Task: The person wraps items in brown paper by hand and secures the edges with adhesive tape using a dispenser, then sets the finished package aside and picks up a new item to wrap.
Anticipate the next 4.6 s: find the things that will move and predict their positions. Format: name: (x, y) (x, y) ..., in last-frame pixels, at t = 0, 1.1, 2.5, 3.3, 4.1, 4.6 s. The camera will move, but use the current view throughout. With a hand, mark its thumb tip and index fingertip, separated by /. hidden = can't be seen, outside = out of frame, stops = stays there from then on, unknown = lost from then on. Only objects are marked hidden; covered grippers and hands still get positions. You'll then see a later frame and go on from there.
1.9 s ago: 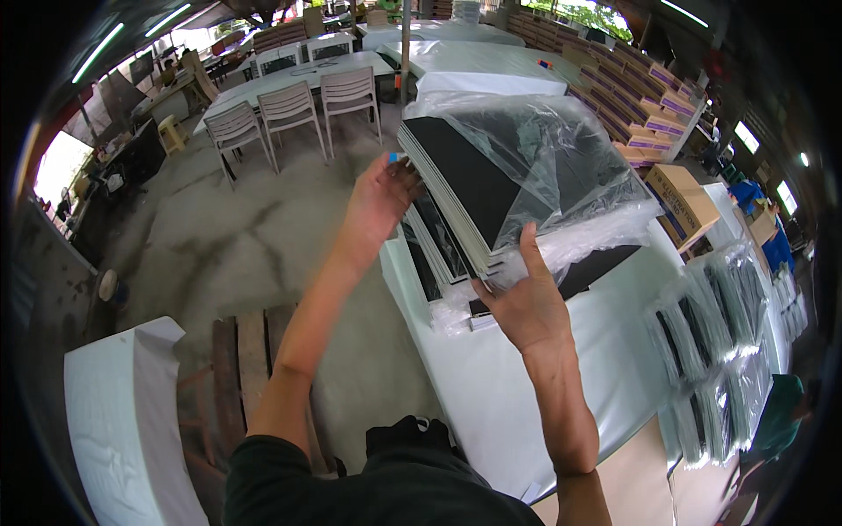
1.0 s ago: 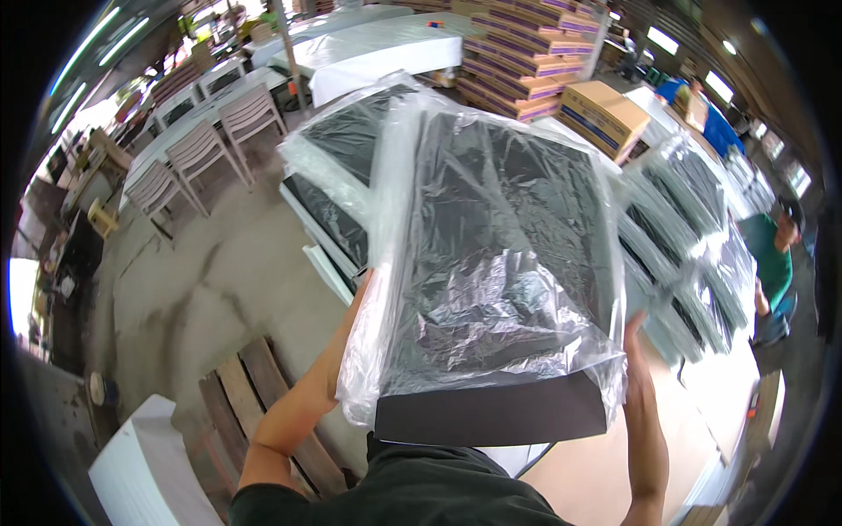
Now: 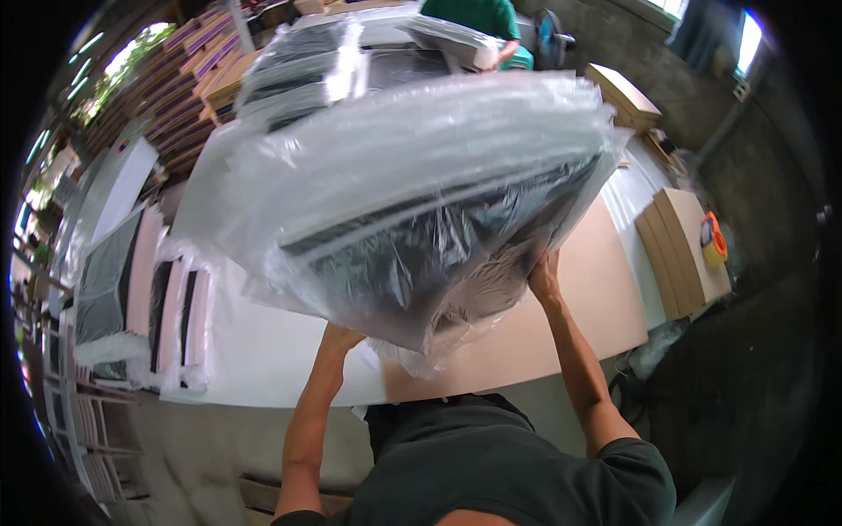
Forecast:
plastic-wrapped stack of black boards: (421, 210) (505, 231) (531, 273) (531, 282) (519, 269) (526, 260)
sheet of brown wrapping paper: (526, 316) (526, 316) (526, 316) (526, 316) (526, 316) (605, 264)
left hand: (387, 330)/(369, 285) (442, 215)/(412, 193) (482, 221)/(491, 230) (474, 235)/(481, 241) (471, 240)/(453, 235) (495, 278)/(482, 278)
right hand: (519, 242)/(517, 220) (587, 199)/(576, 186) (550, 223)/(549, 236) (552, 231)/(551, 244) (596, 238)/(600, 234) (628, 268)/(630, 266)

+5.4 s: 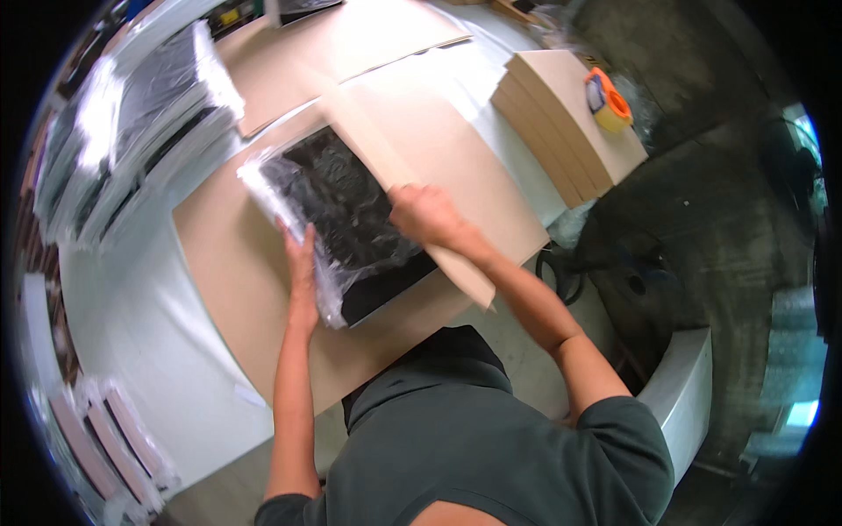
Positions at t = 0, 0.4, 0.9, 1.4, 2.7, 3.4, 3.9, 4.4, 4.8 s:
plastic-wrapped stack of black boards: (342, 221) (312, 232) (305, 225) (296, 220) (282, 218) (259, 247) (260, 224) (250, 211) (257, 251)
sheet of brown wrapping paper: (388, 171) (369, 218) (356, 210) (354, 212) (318, 237) (312, 258) (304, 272) (298, 274) (307, 275)
left hand: (312, 223)/(286, 215) (316, 229)/(283, 219) (318, 232)/(285, 224) (323, 216)/(280, 221) (300, 236)/(289, 230) (286, 258)/(268, 243) (300, 262)/(288, 258) (303, 267)/(291, 267) (288, 276)/(272, 265)
right hand: (404, 212)/(408, 203) (363, 256)/(362, 252) (353, 268)/(352, 267) (334, 274)/(337, 272) (594, 108)/(616, 99) (468, 149)/(470, 134) (464, 151)/(463, 138) stops

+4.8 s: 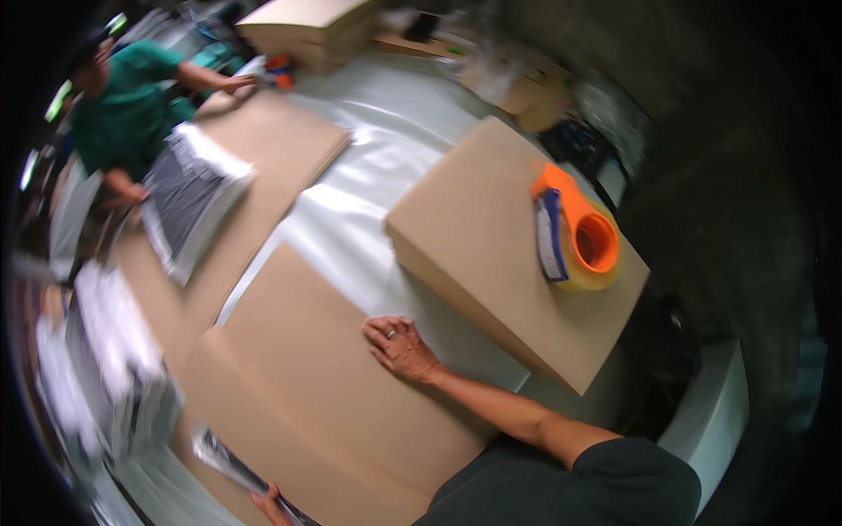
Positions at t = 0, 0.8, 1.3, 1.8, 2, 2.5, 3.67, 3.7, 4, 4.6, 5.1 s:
plastic-wrapped stack of black boards: (241, 473) (249, 492) (247, 478) (259, 468) (259, 465) (256, 469) (261, 461) (262, 460) (267, 465) stops
sheet of brown wrapping paper: (296, 441) (297, 468) (296, 458) (298, 452) (299, 447) (293, 433) (278, 442) (280, 442) (288, 452) (307, 444) (305, 479)
left hand: (272, 486)/(258, 478) (273, 497)/(246, 475) (270, 469)/(240, 457) (284, 464)/(243, 459) (288, 465)/(249, 459) (260, 473)/(256, 454) (254, 462)/(266, 449) (254, 461)/(267, 449) (253, 478)/(254, 471) (272, 525)/(251, 517) outside
right hand: (370, 352)/(362, 327) (531, 340)/(544, 243) (296, 423)/(279, 397) (290, 425)/(283, 382) (289, 410)/(281, 369) (262, 401)/(258, 354) (308, 474)/(281, 457) (308, 473)/(282, 457) (304, 468)/(279, 455) (297, 463)/(273, 451) (289, 476)/(266, 465)

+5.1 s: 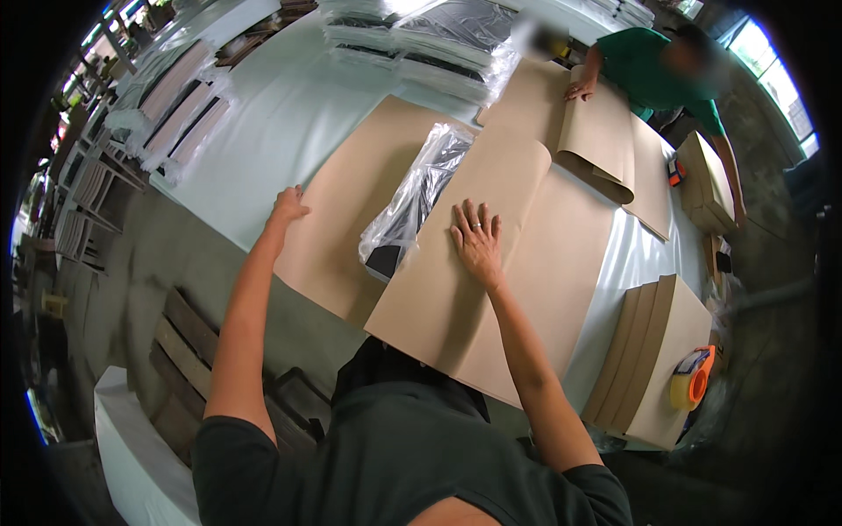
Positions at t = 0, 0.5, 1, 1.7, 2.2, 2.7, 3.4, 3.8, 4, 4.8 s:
sheet of brown wrapping paper: (447, 250) (471, 255) (467, 253) (457, 256) (469, 239) (488, 230) stops
left hand: (327, 205)/(322, 186) (334, 207)/(336, 190) (380, 221)/(386, 201) (402, 349)/(404, 309) (412, 186)/(409, 178) (465, 178)/(461, 173) (464, 177)/(458, 169) (478, 188)/(482, 168) (502, 201)/(508, 181) (504, 201)/(511, 183)
right hand: (470, 234)/(477, 212) (481, 235)/(488, 214) (486, 231)/(490, 217) (498, 229)/(497, 234) (499, 236)/(496, 242) (495, 281)/(484, 264) (491, 278)/(481, 266) (491, 276)/(484, 265) (491, 274)/(482, 262) (512, 241)/(507, 233)

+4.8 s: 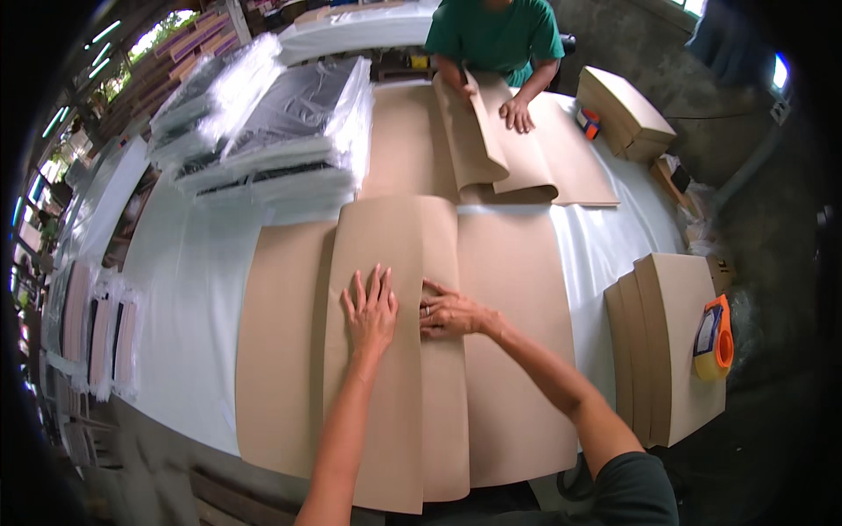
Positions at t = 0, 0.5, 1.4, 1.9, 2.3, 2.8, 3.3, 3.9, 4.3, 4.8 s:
orange and blue tape dispenser: (713, 338) (713, 338) (713, 338) (713, 338) (713, 338) (713, 338) (712, 331) (613, 310) (455, 300) (453, 300)
left hand: (391, 294)/(386, 268) (384, 300)/(378, 271) (340, 339)/(327, 315) (346, 338)/(337, 307) (371, 323)/(374, 294) (385, 311)/(384, 281) (384, 308)/(388, 273) (409, 305)/(420, 280) (412, 299)/(423, 276) (408, 289)/(417, 264)
right hand: (424, 334)/(414, 327) (406, 374)/(401, 346) (438, 356)/(470, 320) (429, 355)/(443, 324) (425, 354)/(429, 324) (418, 418)/(411, 402) (685, 310)/(721, 308) (610, 306)/(625, 261) (438, 290)/(471, 260) (434, 281)/(466, 263)

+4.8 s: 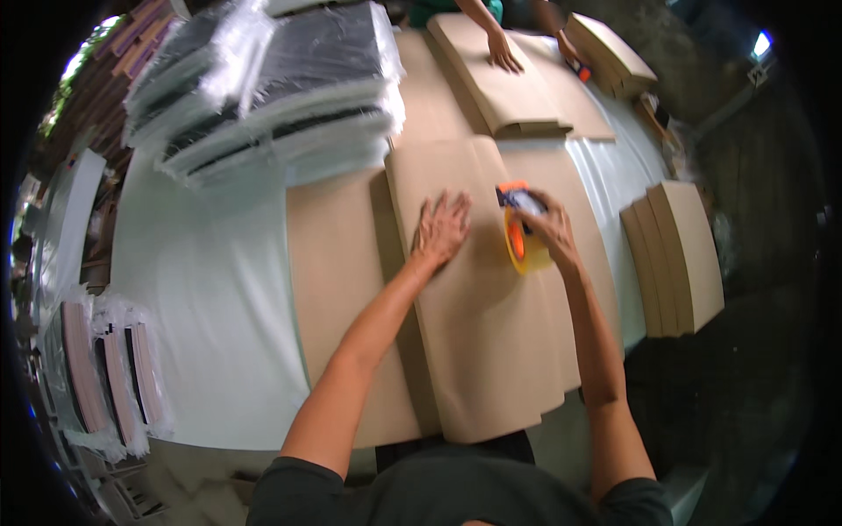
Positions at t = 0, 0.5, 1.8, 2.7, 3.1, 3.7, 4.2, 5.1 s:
sheet of brown wrapping paper: (474, 283) (469, 287) (478, 284) (463, 292) (464, 299) (474, 293) (453, 296) (474, 283)
orange and blue tape dispenser: (525, 226) (510, 224) (514, 228) (536, 323) (554, 384) (585, 442) (499, 235) (615, 278)
left hand: (465, 223)/(467, 199) (460, 218)/(462, 194) (495, 192)/(476, 167) (483, 188)/(461, 152) (485, 188)/(462, 152) (485, 183)/(470, 154) (450, 173)/(446, 143) (536, 262)/(548, 239)
right hand: (512, 211)/(526, 192) (493, 197)/(501, 190) (492, 207)/(504, 206) (520, 306)/(529, 285) (537, 372)/(542, 344) (552, 437)/(559, 423) (494, 238)/(523, 202) (603, 292)/(617, 264)

